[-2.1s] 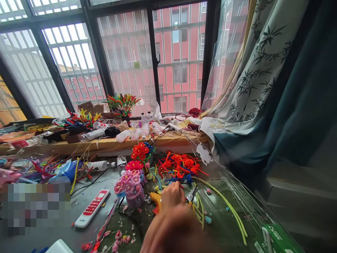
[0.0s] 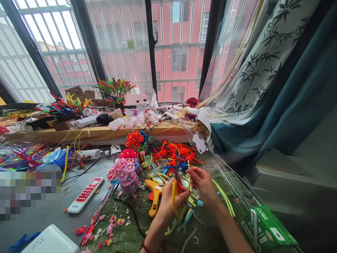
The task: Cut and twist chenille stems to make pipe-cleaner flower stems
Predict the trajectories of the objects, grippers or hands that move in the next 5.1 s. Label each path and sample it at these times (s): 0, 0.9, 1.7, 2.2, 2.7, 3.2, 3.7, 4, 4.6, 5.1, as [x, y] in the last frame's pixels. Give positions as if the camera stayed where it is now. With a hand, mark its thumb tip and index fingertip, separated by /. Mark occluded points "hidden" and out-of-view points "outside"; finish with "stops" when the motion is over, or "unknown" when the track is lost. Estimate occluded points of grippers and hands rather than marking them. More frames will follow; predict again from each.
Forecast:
scissors with red and yellow handles: [177, 188] [157, 181] [187, 198] [188, 203] stops
long yellow-green pipe cleaner: [191, 183] [191, 163] [206, 163] [198, 164] [205, 164] [210, 163] [211, 163] [214, 162] [220, 160] [221, 160]
left hand: [191, 191]/[184, 191] [165, 174]/[163, 181] [182, 203]/[182, 199] [192, 195]/[191, 205] [129, 198]/[135, 192] [163, 201]/[167, 203] [170, 212]/[171, 210] [178, 221]/[179, 220] [213, 212]/[212, 210] [227, 237]/[220, 231]
right hand: [189, 170]/[188, 173] [194, 169]/[192, 171] [206, 165]/[205, 165] [198, 167]/[196, 168] [204, 166]/[203, 166] [210, 164]/[209, 165] [211, 165]/[210, 165] [213, 163]/[212, 163] [220, 162]/[219, 162] [222, 162]/[220, 161]

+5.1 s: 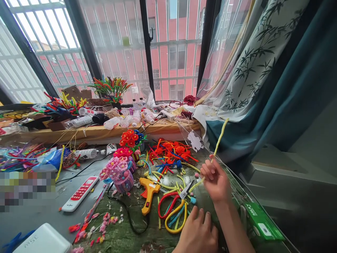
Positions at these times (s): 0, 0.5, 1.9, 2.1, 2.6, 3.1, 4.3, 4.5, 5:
long yellow-green pipe cleaner: [213, 158] [210, 158] [210, 159] [209, 159] [196, 158] [181, 161] [182, 175] [183, 175] [186, 173]
clear plastic ruler: hidden hidden hidden hidden [160, 159] [171, 162] [177, 166] stops
left hand: [218, 234]/[212, 227] [211, 227]/[200, 217] [204, 231]/[203, 220] [206, 232]/[204, 224] [167, 176]/[167, 180] [179, 160]/[181, 169] [182, 158]/[185, 165] [182, 159]/[185, 165] [180, 157]/[185, 166]
right hand: [213, 160]/[212, 159] [209, 159]/[209, 159] [211, 159]/[208, 158] [210, 159]/[207, 159] [196, 162]/[194, 164] [183, 167]/[182, 171] [182, 169]/[183, 170] [182, 169]/[183, 170] [186, 166]/[183, 167]

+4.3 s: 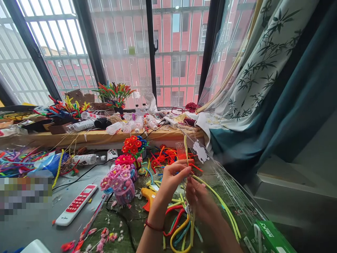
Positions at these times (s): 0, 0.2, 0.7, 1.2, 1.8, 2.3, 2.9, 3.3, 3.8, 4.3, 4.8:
long yellow-green pipe cleaner: [190, 187] [191, 187] [194, 185] [193, 185] [184, 184] [181, 187] [181, 190] [182, 193] [183, 193] [190, 188] [188, 188]
clear plastic ruler: [184, 176] [184, 176] [185, 178] [184, 176] [178, 173] [178, 173] [177, 173] [177, 172] [176, 172] [185, 176] [183, 176]
left hand: [191, 169]/[193, 176] [191, 169]/[194, 177] [188, 168]/[193, 178] [187, 164]/[192, 175] [181, 158]/[187, 169] [182, 159]/[187, 169] [180, 158]/[185, 165] [183, 159]/[184, 167] [180, 158]/[173, 158] [188, 163]/[188, 172] [187, 162]/[186, 169]
right hand: [190, 180]/[189, 181] [189, 180]/[190, 181] [193, 177]/[191, 178] [192, 179]/[190, 184] [184, 183]/[181, 188] [180, 186]/[179, 193] [182, 186]/[177, 194] [180, 190]/[179, 197] [180, 189]/[181, 196] [186, 181]/[190, 190] [185, 182]/[188, 193]

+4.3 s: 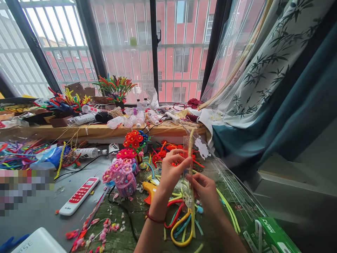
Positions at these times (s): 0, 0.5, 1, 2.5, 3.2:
long yellow-green pipe cleaner: [192, 183] [190, 183] [186, 186] [182, 187] [182, 189]
clear plastic ruler: [187, 171] [185, 171] [181, 170] [174, 165] [175, 166]
left hand: [191, 159]/[190, 167] [190, 157]/[189, 164] [186, 154]/[185, 161] [177, 150]/[176, 157] [177, 150]/[177, 157]
right hand: [188, 176]/[191, 185] [187, 177]/[190, 187] [184, 180]/[186, 189] [182, 187]/[183, 194] [181, 190]/[183, 197]

